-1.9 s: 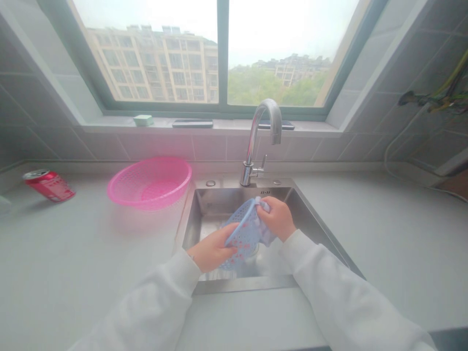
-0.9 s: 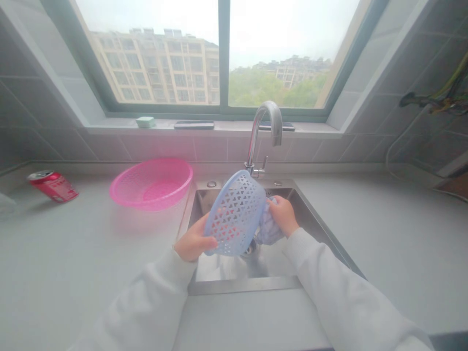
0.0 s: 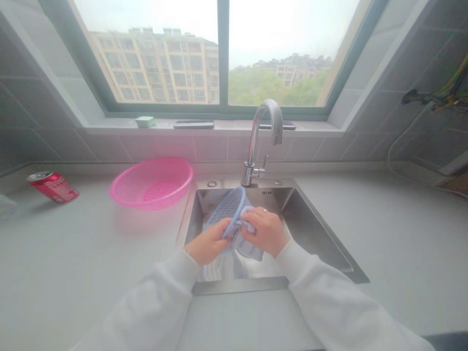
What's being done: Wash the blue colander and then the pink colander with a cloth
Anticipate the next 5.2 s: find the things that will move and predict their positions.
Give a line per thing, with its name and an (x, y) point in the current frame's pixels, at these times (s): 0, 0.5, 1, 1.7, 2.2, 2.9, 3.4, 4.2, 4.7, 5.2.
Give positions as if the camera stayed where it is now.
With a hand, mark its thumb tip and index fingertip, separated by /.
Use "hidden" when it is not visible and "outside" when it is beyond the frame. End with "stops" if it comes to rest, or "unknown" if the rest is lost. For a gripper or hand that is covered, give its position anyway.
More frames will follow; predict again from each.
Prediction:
blue plastic colander: (227, 219) (228, 218) (229, 218) (240, 220) (240, 226) (235, 226) (236, 228) (239, 228) (239, 229) (234, 231)
lavender striped cloth: (249, 237) (247, 238) (244, 231) (272, 221) (271, 219) (262, 222) (262, 224) (266, 223) (266, 224) (260, 223)
left hand: (232, 242)/(243, 228) (231, 243)/(243, 233) (229, 242)/(244, 228) (224, 234)/(231, 223) (230, 226)/(232, 224) (238, 235)/(241, 236) (237, 235)/(239, 240) (237, 231)/(234, 231) (235, 235)/(232, 233) (239, 236)/(235, 229)
right hand: (244, 225)/(243, 224) (240, 232)/(241, 231) (234, 241)/(238, 241) (272, 198)/(271, 201) (271, 197)/(271, 201) (257, 211)/(255, 210) (255, 211)/(253, 212) (263, 200)/(262, 205) (263, 200)/(262, 206) (259, 204)/(257, 207)

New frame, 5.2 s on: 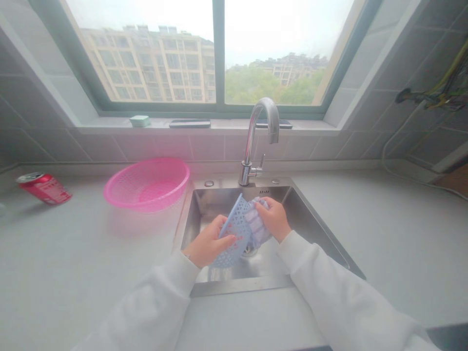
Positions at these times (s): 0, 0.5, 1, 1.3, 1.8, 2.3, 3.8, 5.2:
blue plastic colander: (232, 231) (230, 226) (229, 222) (230, 226) (231, 226) (231, 225) (230, 219) (233, 226)
lavender striped cloth: (257, 222) (263, 219) (245, 236) (247, 233) (246, 231) (245, 232) (264, 218) (243, 242)
left hand: (236, 236)/(233, 228) (231, 234)/(229, 218) (230, 246)/(243, 226) (232, 246)/(244, 227) (231, 247)/(244, 228) (229, 248)/(244, 226) (233, 235)/(230, 214) (227, 254)/(243, 236)
right hand: (256, 203)/(254, 206) (266, 196)/(264, 199) (237, 232)/(238, 231) (241, 228)/(240, 228) (242, 229)/(241, 228) (243, 225)/(242, 225) (267, 196)/(265, 200) (234, 242)/(235, 242)

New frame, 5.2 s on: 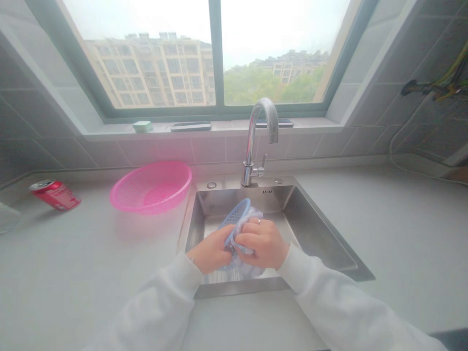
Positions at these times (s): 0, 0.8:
lavender striped cloth: (246, 243) (269, 206)
left hand: (230, 255)/(246, 236) (233, 235)/(228, 205)
right hand: (237, 243)/(238, 243) (276, 194)/(267, 188)

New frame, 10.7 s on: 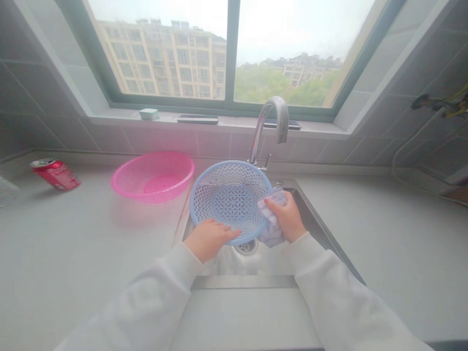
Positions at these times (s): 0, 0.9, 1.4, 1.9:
blue plastic colander: (231, 202) (206, 222) (223, 199) (228, 199)
lavender striped cloth: (272, 216) (268, 217) (266, 218) (279, 204)
left hand: (221, 237)/(241, 234) (191, 197)/(224, 195) (196, 190)/(207, 184) (198, 192)/(213, 183)

